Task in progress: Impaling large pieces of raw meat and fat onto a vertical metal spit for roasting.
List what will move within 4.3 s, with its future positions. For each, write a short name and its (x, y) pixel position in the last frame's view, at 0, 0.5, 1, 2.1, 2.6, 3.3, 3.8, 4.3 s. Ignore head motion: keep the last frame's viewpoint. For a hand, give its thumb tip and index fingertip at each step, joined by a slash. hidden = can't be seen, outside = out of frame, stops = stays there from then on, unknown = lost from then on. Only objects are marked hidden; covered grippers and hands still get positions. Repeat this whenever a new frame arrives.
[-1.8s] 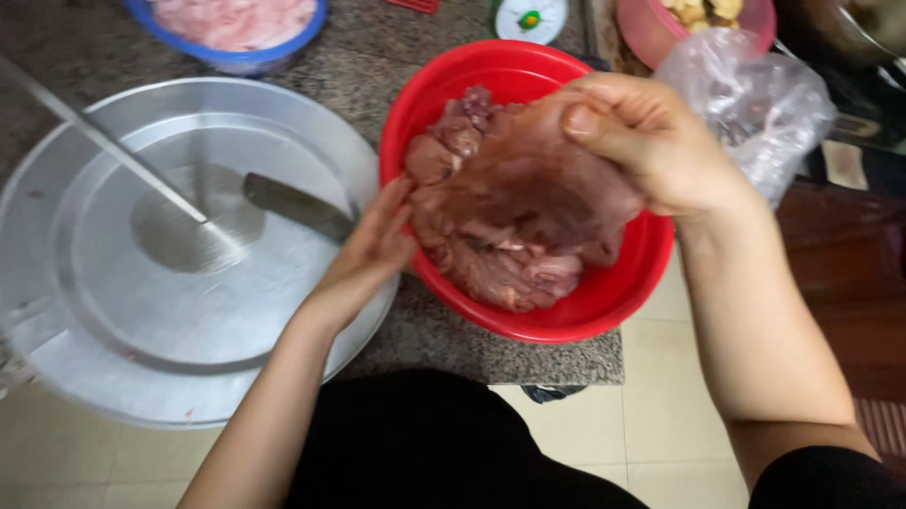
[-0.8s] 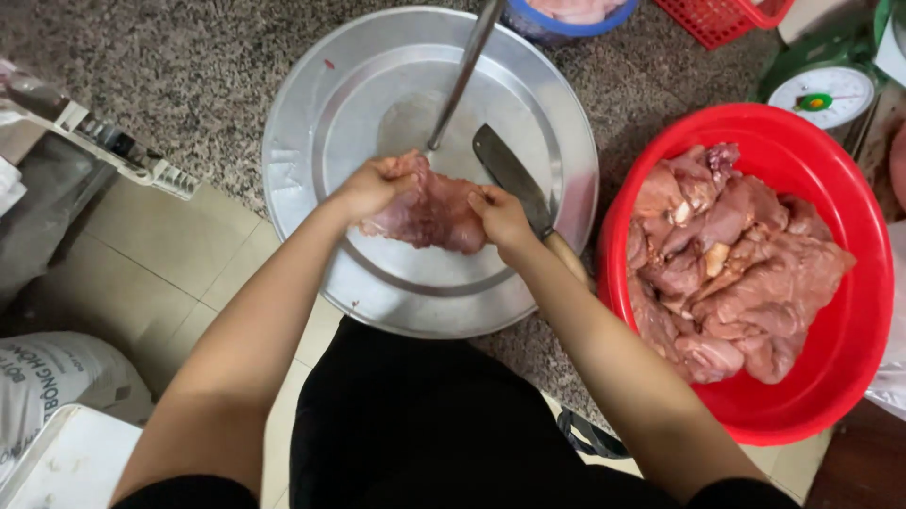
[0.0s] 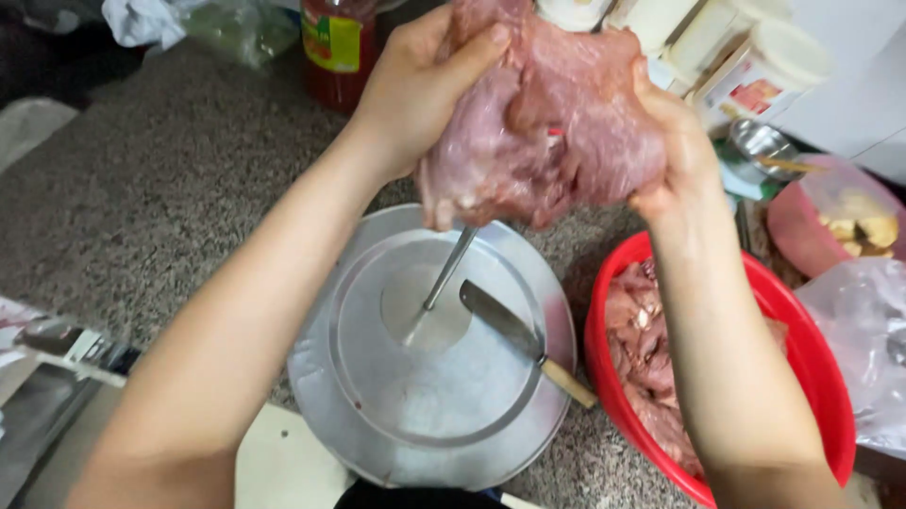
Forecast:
flat pink meat slice: (538, 120) (545, 110) (545, 114) (529, 120) (518, 125) (460, 135) (461, 148) (440, 168)
wooden-handled knife: (518, 336) (518, 336) (518, 336) (518, 336) (501, 284) (645, 172) (523, 114) (437, 79)
left hand: (501, 38)/(516, 20) (525, 28)/(539, 34) (525, 32)/(538, 39) (552, 58)/(556, 52) (542, 91)/(535, 62) (486, 107)/(450, 77) (492, 144)/(447, 89) (455, 149)/(448, 114)
right hand: (642, 66)/(607, 64) (593, 87)/(556, 82) (592, 95)/(561, 76) (561, 113)/(533, 113) (499, 294)/(514, 283) (637, 272)/(648, 232) (572, 212)/(576, 149) (531, 229)/(538, 160)

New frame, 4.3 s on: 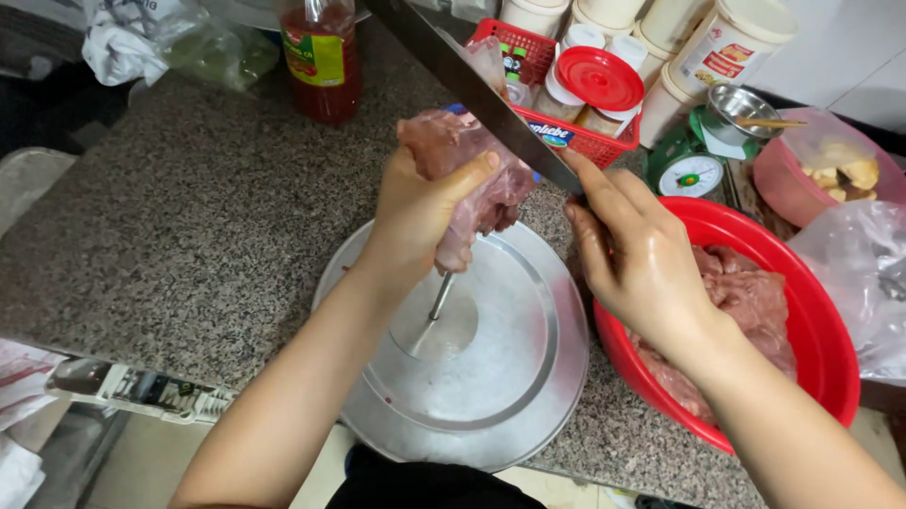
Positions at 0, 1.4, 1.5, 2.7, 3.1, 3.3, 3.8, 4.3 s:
flat pink meat slice: (474, 177) (433, 136) (426, 126) (429, 257) (420, 331) (418, 337) (411, 312) (406, 313)
wooden-handled knife: (488, 102) (528, 278) (529, 277) (523, 288) stops
left hand: (488, 158)/(473, 126) (462, 60)/(454, 87) (443, 45)/(442, 70) (414, 231)/(410, 232) (399, 304)/(403, 304) (396, 307)/(392, 305) (397, 335)/(394, 319) (427, 358)/(422, 349)
right hand: (573, 218)/(571, 155) (541, 330)/(543, 292) (536, 327)/(543, 290) (461, 242)/(442, 236) (430, 301)/(420, 299) (428, 312)/(421, 309) (448, 311)/(452, 285) (449, 322)/(451, 295)

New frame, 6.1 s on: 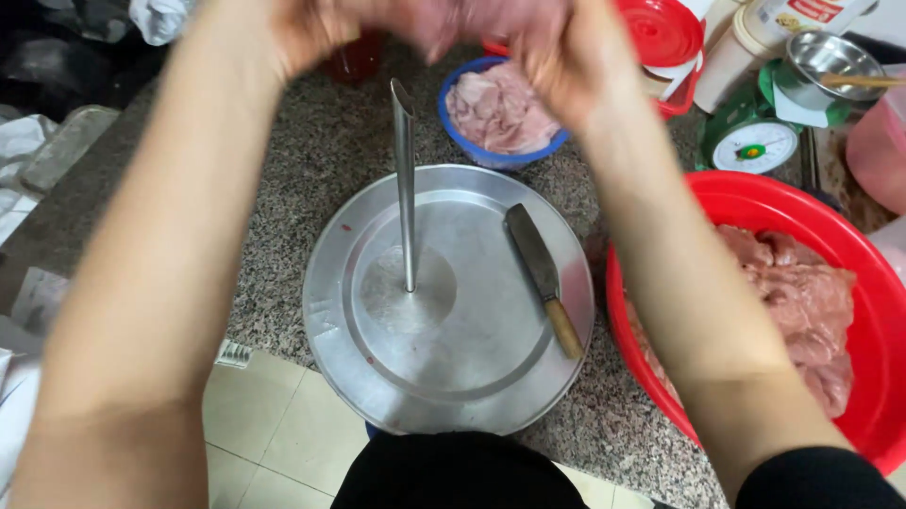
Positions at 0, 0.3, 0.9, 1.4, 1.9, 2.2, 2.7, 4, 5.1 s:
flat pink meat slice: (460, 21) (458, 188) (486, 232) stops
raw meat piece: hidden hidden (700, 376) (700, 376) (683, 390) (682, 391) (748, 384) hidden hidden
large raw meat slab: (810, 311) (810, 311) (810, 311) (810, 311) (810, 311) (810, 311) (810, 311) (820, 331) outside
left hand: outside (426, 165)/(441, 162) (389, 281)/(377, 263) (539, 319)/(543, 301) (566, 340)/(564, 329) (516, 340)/(516, 336) (513, 328)/(510, 321) (525, 334)/(520, 323) (516, 331)/(508, 320)

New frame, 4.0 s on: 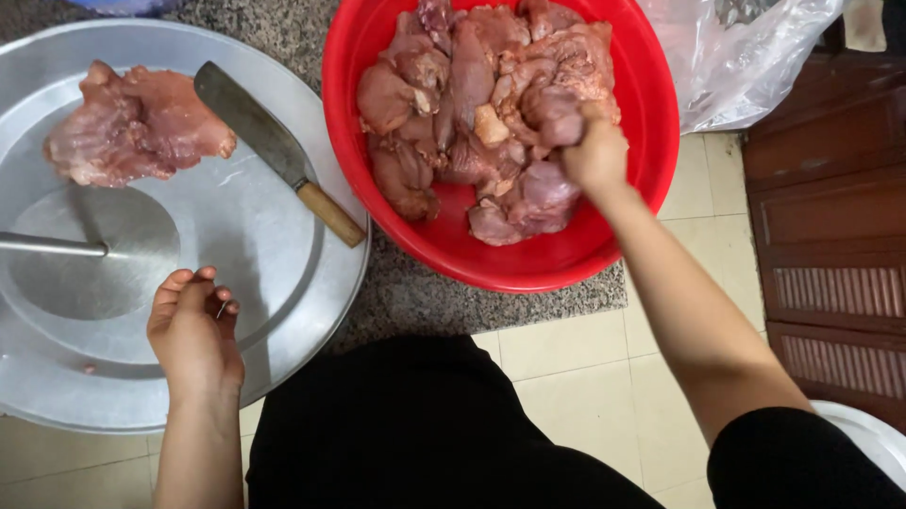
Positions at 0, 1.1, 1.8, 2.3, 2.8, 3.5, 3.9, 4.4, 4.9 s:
large raw meat slab: (563, 102) (629, 98) (443, 198) (447, 221) (480, 221) (480, 221) (480, 221) hidden hidden
long raw meat slice: hidden hidden (550, 120) (550, 120) (550, 120) (573, 92) (670, 97) (455, 214) (455, 214)
left hand: (208, 283)/(189, 275) (201, 281)/(181, 273) (211, 278)/(192, 270) (237, 269)/(220, 258) (226, 267)/(208, 258) (201, 277)/(184, 268) (225, 261)/(207, 250) (212, 281)/(195, 271) (212, 277)/(196, 267)
right hand: (565, 148)/(576, 106) (687, 69)/(637, 69) (544, 213)/(538, 193) (458, 265)/(429, 233) (566, 182)/(561, 160) (610, 102)/(597, 81) (715, 28)/(710, 12) (583, 151)/(567, 118) (591, 169)/(589, 150)

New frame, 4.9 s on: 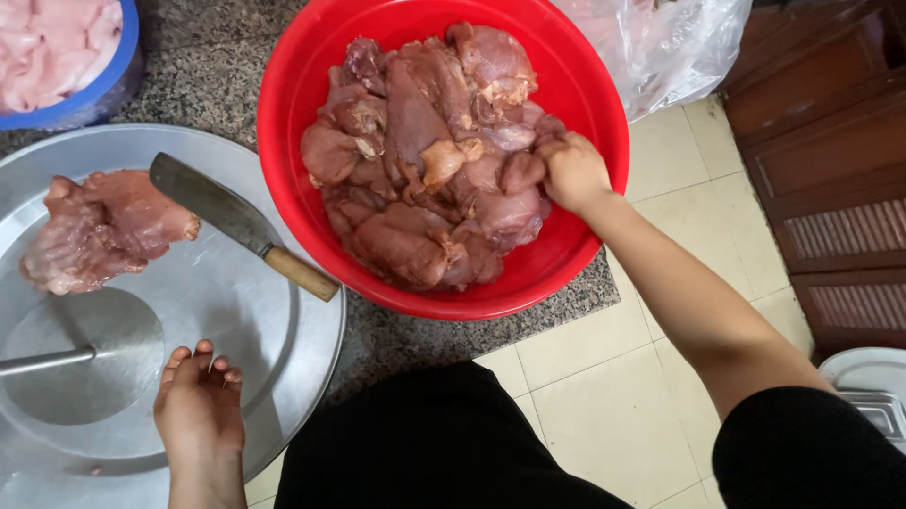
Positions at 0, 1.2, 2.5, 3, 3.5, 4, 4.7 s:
meat slice with silvery membrane: (521, 170) (510, 189) (490, 197) (429, 214) (305, 233) (139, 222) (109, 216)
left hand: (203, 358)/(187, 352) (222, 353)/(203, 346) (300, 316)/(275, 279) (366, 207)/(379, 184) (167, 264)/(188, 244) outside (219, 241)/(215, 222)
right hand: (548, 175)/(542, 157) (409, 220)/(438, 186) (471, 168)/(457, 160) (439, 216)/(413, 185) (327, 208)/(323, 202) (74, 192)/(76, 176) (449, 145)/(444, 137)

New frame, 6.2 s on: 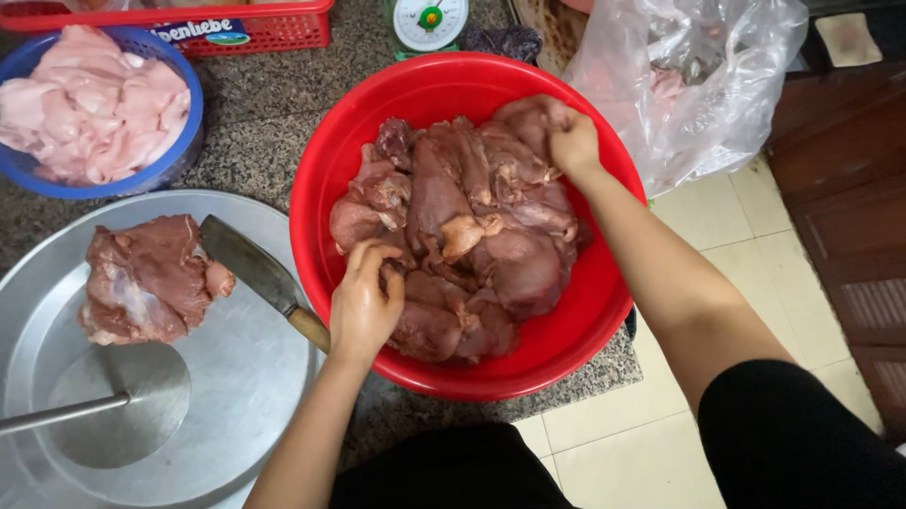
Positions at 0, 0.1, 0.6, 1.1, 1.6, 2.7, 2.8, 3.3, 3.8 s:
rounded raw meat piece: (532, 130) (542, 130) (592, 158) (461, 315) (408, 334) (420, 321) (420, 321) hidden hidden
thick raw meat slice: (481, 158) (481, 158) (481, 158) (481, 158) (481, 158) (474, 155) (485, 153) (560, 166) (492, 232)
left hand: (391, 270)/(393, 251) (391, 269)/(394, 252) (404, 276)/(405, 254) (427, 295)/(433, 282) (398, 337)/(413, 322) (402, 300)/(408, 277) (383, 285)/(390, 266) (455, 286)/(446, 252) (452, 302)/(466, 279)
right hand: (543, 118)/(543, 118) (558, 116)/(555, 119) (609, 113)/(600, 112) (465, 279)/(439, 260) (507, 282)/(485, 278) (475, 170)/(455, 142) (485, 170)/(470, 142) (570, 173)/(549, 150) (528, 227)/(504, 213)

